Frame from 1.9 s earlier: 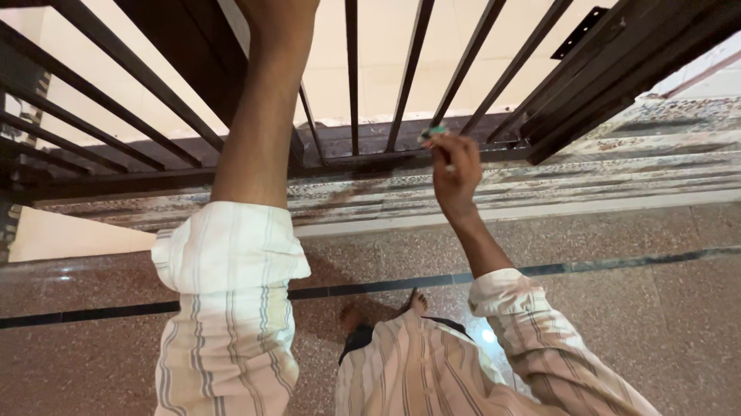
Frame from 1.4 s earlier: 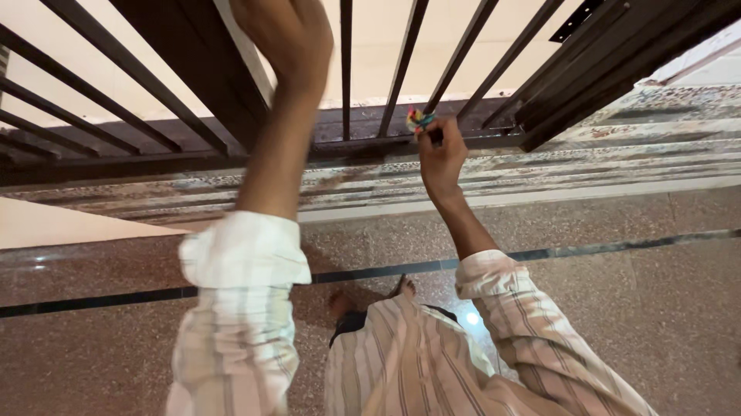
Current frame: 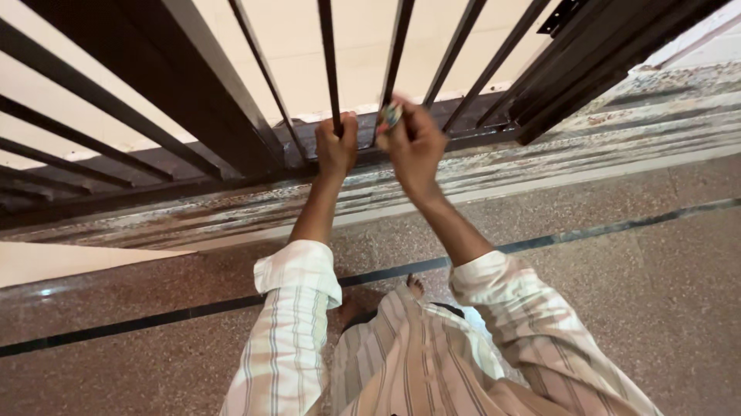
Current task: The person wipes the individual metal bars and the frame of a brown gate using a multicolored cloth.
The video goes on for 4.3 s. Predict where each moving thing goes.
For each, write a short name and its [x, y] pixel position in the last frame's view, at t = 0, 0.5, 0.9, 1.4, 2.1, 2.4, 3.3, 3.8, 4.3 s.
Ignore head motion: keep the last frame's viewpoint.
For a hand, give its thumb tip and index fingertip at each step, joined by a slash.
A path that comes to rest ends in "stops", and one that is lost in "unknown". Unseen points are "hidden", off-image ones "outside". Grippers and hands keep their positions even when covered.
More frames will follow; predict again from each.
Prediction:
multicolored cloth: [391, 117] [401, 124] [395, 135] [399, 66] [403, 153] [408, 164] [376, 150] [396, 123] [401, 49]
left hand: [352, 114]/[349, 137] [363, 112]/[361, 134] [366, 111]/[361, 135] [356, 115]/[352, 139] [373, 162]/[373, 164] [357, 165]/[369, 178] [379, 192]/[360, 184] [378, 119]/[373, 105] [392, 47]/[377, 31]
right hand: [394, 112]/[392, 95] [397, 119]/[388, 111] [406, 110]/[389, 116] [419, 39]/[386, 50] [441, 133]/[421, 133] [445, 140]/[430, 137] [400, 146]/[395, 133] [433, 126]/[428, 110] outside/[429, 5]

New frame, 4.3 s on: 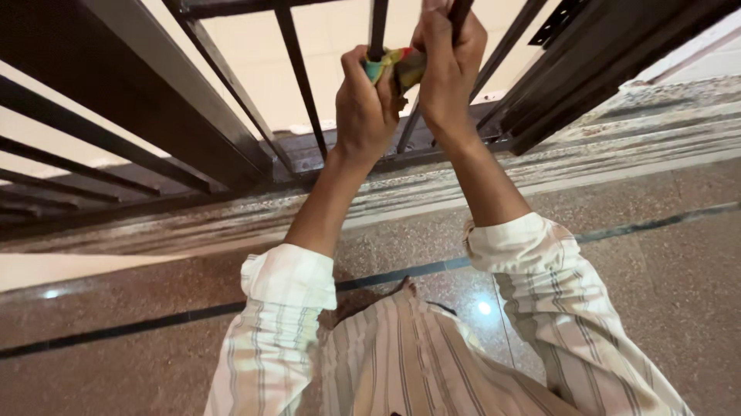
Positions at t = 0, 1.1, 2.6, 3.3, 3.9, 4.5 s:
multicolored cloth: [396, 68] [367, 136] [393, 4] [371, 134] [372, 34] [366, 136]
left hand: [388, 67]/[373, 51] [364, 133]/[354, 126] [385, 14]/outside [368, 139]/[358, 131] [386, 41]/[364, 23] [364, 136]/[358, 131]
right hand: [435, 12]/[423, 29] [414, 6]/[410, 50] outside/[413, 19] outside/[419, 39] [425, 5]/[417, 51] [419, 7]/[417, 53]

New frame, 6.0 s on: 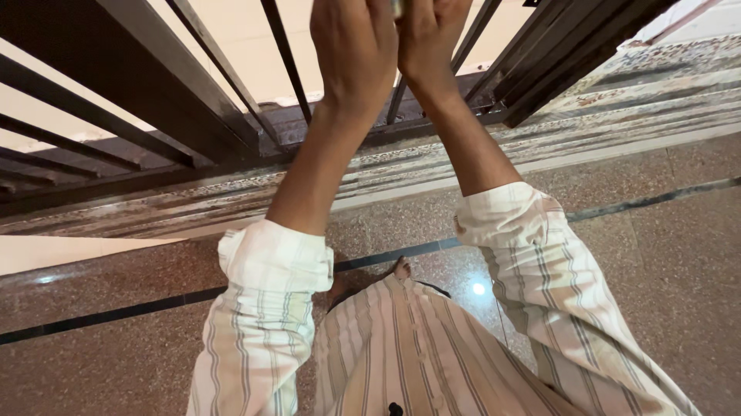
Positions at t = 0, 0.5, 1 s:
multicolored cloth: [397, 8] [371, 103] [397, 11]
left hand: outside [364, 107]/[361, 104] outside

